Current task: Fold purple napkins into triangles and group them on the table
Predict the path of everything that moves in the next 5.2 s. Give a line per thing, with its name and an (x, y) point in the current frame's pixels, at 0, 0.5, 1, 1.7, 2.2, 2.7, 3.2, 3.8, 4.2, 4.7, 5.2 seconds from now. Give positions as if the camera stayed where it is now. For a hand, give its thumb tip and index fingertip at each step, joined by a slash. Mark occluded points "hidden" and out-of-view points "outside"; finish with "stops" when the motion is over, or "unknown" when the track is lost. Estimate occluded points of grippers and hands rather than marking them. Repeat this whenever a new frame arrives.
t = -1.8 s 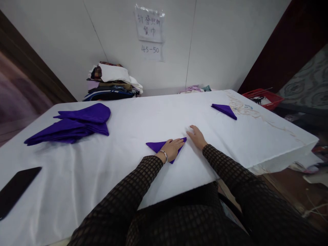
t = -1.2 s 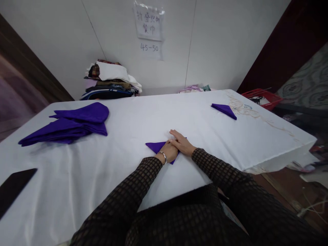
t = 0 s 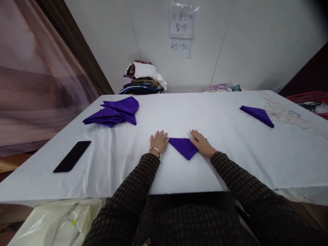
left hand: (168, 138)/(168, 134) (167, 137)/(168, 139) (166, 138)/(168, 140) (165, 137)/(167, 140) (164, 140)/(170, 137) (166, 139)/(171, 138) (166, 139)/(170, 139) (165, 139)/(168, 139) (179, 141)/(180, 136) (184, 146)/(182, 137) (186, 140)/(185, 138)

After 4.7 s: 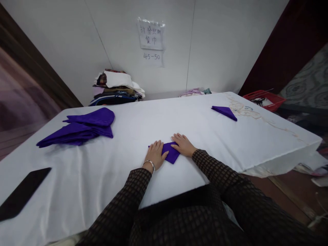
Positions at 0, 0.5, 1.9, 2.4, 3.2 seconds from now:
purple napkin folded into a triangle: (171, 151) (171, 151) (173, 156) (185, 150) (207, 130)
left hand: (167, 151)/(164, 143) (169, 145)/(168, 143) (174, 151)/(175, 150) (186, 146)/(185, 144) (184, 142)/(183, 145)
right hand: (171, 146)/(171, 138) (171, 146)/(171, 137) (181, 147)/(182, 134) (191, 142)/(188, 135) (211, 126)/(211, 123)

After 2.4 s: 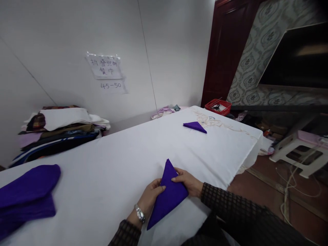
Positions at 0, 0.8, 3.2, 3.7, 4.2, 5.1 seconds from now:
purple napkin folded into a triangle: (169, 193) (186, 155) hidden (180, 131) (182, 130) (183, 130)
left hand: (168, 188)/(167, 182) (165, 180)/(165, 182) (164, 185)/(166, 186) stops
right hand: (172, 181)/(168, 170) (188, 150)/(187, 146) unknown

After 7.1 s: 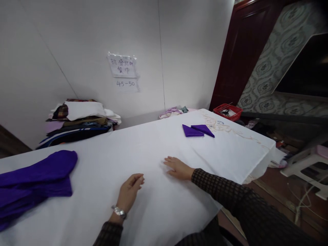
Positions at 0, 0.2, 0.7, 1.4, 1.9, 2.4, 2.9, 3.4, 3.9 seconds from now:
purple square cloth napkin: (13, 203) (13, 203) (13, 203) (13, 203) (13, 203) outside (50, 208) (138, 198) (148, 196)
left hand: (143, 178)/(143, 177) (117, 185)/(116, 184) (74, 200)/(75, 199) (49, 209)/(50, 205) (34, 196)/(38, 198) (30, 189)/(28, 191) (122, 184)/(119, 191) (166, 208)/(162, 211) (126, 206)/(122, 199)
right hand: (168, 174)/(163, 164) (156, 187)/(150, 175) (150, 201)/(144, 193) (154, 202)/(147, 196) (154, 203)/(147, 196) (155, 203)/(147, 196) (155, 192)/(150, 180) (155, 183)/(155, 166) (161, 174)/(161, 161)

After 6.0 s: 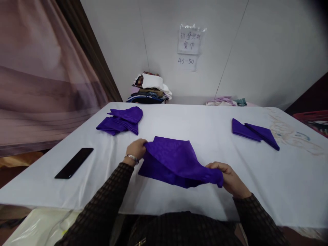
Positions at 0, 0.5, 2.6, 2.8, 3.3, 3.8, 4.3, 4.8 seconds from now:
purple square cloth napkin: (175, 162) (183, 149) (178, 150) (180, 156) (180, 165) (179, 148) stops
left hand: (143, 146)/(148, 144) (201, 96)/(207, 86) (143, 164)/(142, 156) (140, 179)/(140, 179) (115, 183)/(119, 174) (146, 135)/(144, 139) (147, 128)/(147, 132) (149, 129)/(148, 132)
right hand: (210, 172)/(209, 175) (210, 177)/(207, 181) (229, 169)/(228, 159) (234, 183)/(227, 179) (263, 194)/(252, 182) (214, 140)/(217, 144) (209, 134)/(210, 137) (208, 132)/(209, 135)

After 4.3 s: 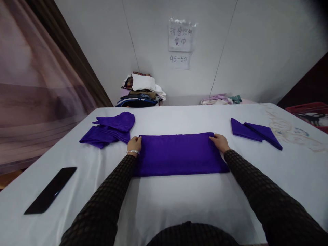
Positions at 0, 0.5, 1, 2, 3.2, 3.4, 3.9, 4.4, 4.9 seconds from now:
left hand: (141, 137)/(141, 141) (143, 137)/(142, 140) (153, 144)/(151, 139) (172, 153)/(168, 143) (206, 166)/(200, 152) (204, 167)/(196, 153) (141, 166)/(133, 158) stops
right hand: (210, 137)/(211, 140) (208, 136)/(210, 139) (199, 143)/(198, 137) (176, 154)/(176, 144) (210, 162)/(211, 152) (210, 163)/(210, 152) (211, 163)/(210, 153) (155, 177)/(158, 160) (206, 173)/(208, 160)

